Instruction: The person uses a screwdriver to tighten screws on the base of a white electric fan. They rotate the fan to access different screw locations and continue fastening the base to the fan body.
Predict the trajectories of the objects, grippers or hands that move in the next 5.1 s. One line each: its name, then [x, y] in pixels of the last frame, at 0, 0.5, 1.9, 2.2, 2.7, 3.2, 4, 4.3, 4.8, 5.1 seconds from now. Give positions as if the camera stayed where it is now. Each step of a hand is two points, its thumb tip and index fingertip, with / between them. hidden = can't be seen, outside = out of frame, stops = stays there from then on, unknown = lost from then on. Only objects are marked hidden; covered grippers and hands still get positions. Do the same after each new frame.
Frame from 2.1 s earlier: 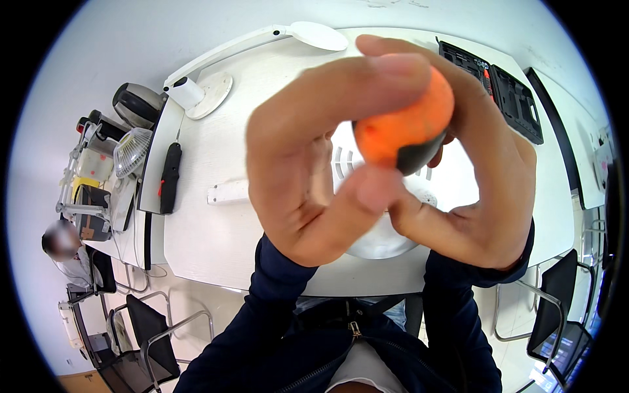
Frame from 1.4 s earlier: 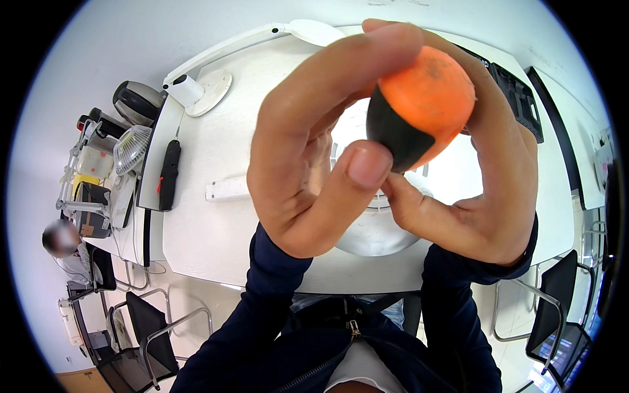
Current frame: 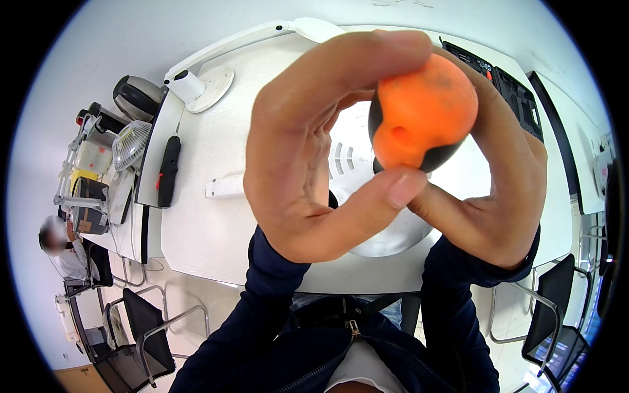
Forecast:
orange and black screwdriver: [418, 120] [414, 121] [392, 100] [379, 106] [402, 105] [427, 114] [427, 115] [368, 114] [405, 109] [400, 122]
right hand: [407, 171]/[417, 55] [394, 173]/[420, 58] [406, 167]/[404, 62] [397, 172]/[387, 55] [396, 171]/[404, 63] [396, 174]/[406, 62] [404, 192]/[430, 52] [385, 165]/[381, 55] [387, 176]/[410, 58] [387, 181]/[404, 54]

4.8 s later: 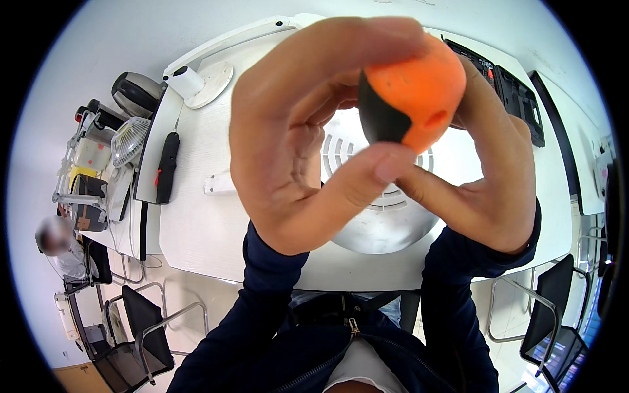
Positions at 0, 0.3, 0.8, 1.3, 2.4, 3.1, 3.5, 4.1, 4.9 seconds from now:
orange and black screwdriver: [407, 103] [402, 116] [420, 98] [419, 92] [414, 120] [427, 104] [408, 113] [374, 110] [406, 97]
left hand: [338, 141]/[224, 6] [358, 152]/[220, 12] [372, 169]/[214, 5] [383, 188]/[202, 2] [384, 210]/[248, 12] [402, 187]/outside [373, 197]/[245, 8] [390, 191]/[180, 25] [348, 157]/[231, 19]
right hand: [388, 172]/[412, 51] [387, 177]/[406, 47] [399, 158]/[409, 43] [397, 155]/[407, 33] [401, 183]/[405, 58] [391, 181]/[398, 52] [390, 171]/[413, 50] [387, 170]/[394, 52] [402, 161]/[414, 45]

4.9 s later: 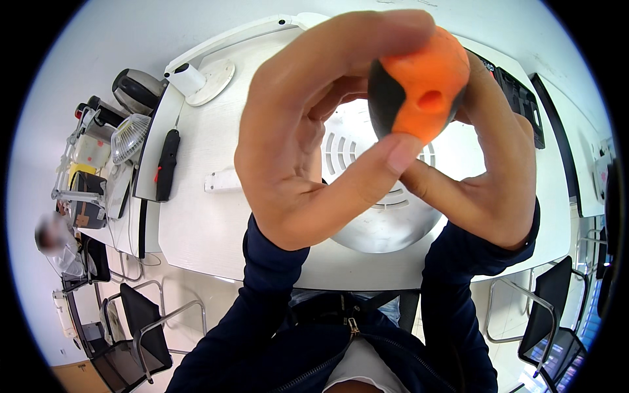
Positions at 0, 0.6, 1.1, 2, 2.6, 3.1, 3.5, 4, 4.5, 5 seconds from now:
orange and black screwdriver: [415, 96] [427, 110] [419, 105] [424, 112] [421, 117] [427, 103] [443, 80] [458, 81] [450, 79] [465, 47]
left hand: [358, 153]/[247, 13] [342, 166]/outside [375, 149]/outside [388, 149]/[329, 6] [384, 152]/[342, 24] [369, 165]/[347, 60] [449, 135]/[443, 33] [454, 120]/[433, 30] [449, 111]/[422, 22] [438, 117]/[407, 7]
right hand: [408, 160]/[423, 46] [393, 171]/[420, 50] [396, 169]/[416, 45] [402, 179]/[420, 62] [398, 189]/[422, 51] [406, 169]/[431, 47] [427, 138]/[440, 53] [444, 132]/[471, 21] [434, 128]/[452, 14] [477, 119]/[496, 46]

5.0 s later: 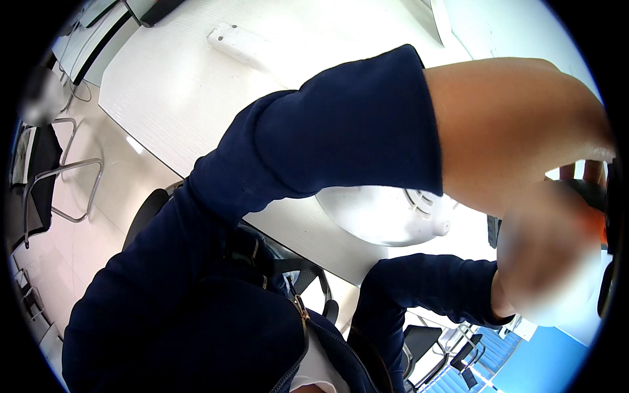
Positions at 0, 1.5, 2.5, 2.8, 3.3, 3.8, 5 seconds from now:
orange and black screwdriver: [580, 204] [561, 209] [556, 229] [557, 239] [555, 240] [550, 233] [564, 212]
left hand: [571, 238]/[604, 187] [561, 243]/[602, 234] [539, 263]/[599, 233] [530, 252]/[604, 205] [521, 250]/[603, 195] [505, 269]/[603, 217] unknown
right hand: [527, 218]/[573, 205] [492, 196]/[547, 167] [495, 220]/[560, 200] [502, 224]/[564, 189] [504, 234]/[573, 194] [492, 237]/[571, 192] [499, 199]/[589, 168]

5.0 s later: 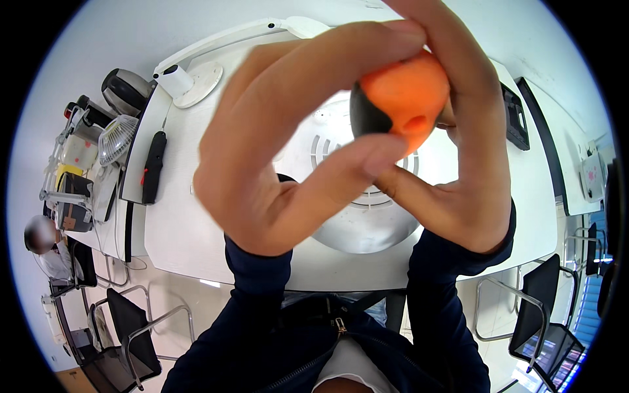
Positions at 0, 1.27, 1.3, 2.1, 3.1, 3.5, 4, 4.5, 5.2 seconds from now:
orange and black screwdriver: [395, 108] [383, 136] [376, 129] [414, 86] [419, 94] [392, 85] [399, 96] [410, 115] [405, 92]
left hand: [390, 201]/[318, 20] [424, 209]/[364, 27] [422, 198]/[364, 24] [427, 106]/[419, 7] [456, 110]/[442, 18] [458, 99]/[419, 6] [448, 100]/[439, 22] [491, 173]/[472, 64] [420, 97]/[425, 12]
right hand: [372, 160]/[382, 28] [356, 184]/[366, 31] [358, 183]/[367, 30] [388, 143]/[423, 3] [390, 142]/[427, 23] [387, 146]/[410, 27] [384, 151]/[410, 26] [392, 166]/[421, 35] [394, 107]/[407, 8]

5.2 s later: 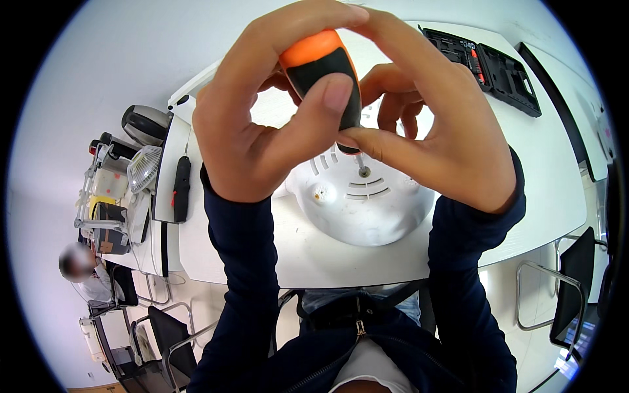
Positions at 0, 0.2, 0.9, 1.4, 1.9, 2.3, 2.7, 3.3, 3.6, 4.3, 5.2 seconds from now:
orange and black screwdriver: [328, 86] [315, 79] [334, 81] [339, 81] [319, 86] [313, 86] [320, 96] [320, 96] [325, 99] [334, 87] [331, 117]
left hand: [329, 87]/[312, 14] [323, 82]/[293, 16] [328, 92]/[284, 22] [323, 106]/[299, 22] [354, 102]/[306, 19] [328, 102]/[267, 21] [311, 114]/[262, 19] [332, 98]/[278, 27] [319, 107]/[281, 34] [351, 117]/[298, 4] [266, 155]/[275, 24]
right hand: [320, 103]/[326, 9] [342, 137]/[321, 27] [337, 130]/[323, 24] [349, 131]/[338, 20] [353, 120]/[330, 54] [349, 131]/[327, 52] [342, 139]/[326, 51] [354, 137]/[327, 52] [345, 150]/[323, 38] [357, 144]/[339, 50] [346, 170]/[335, 69]

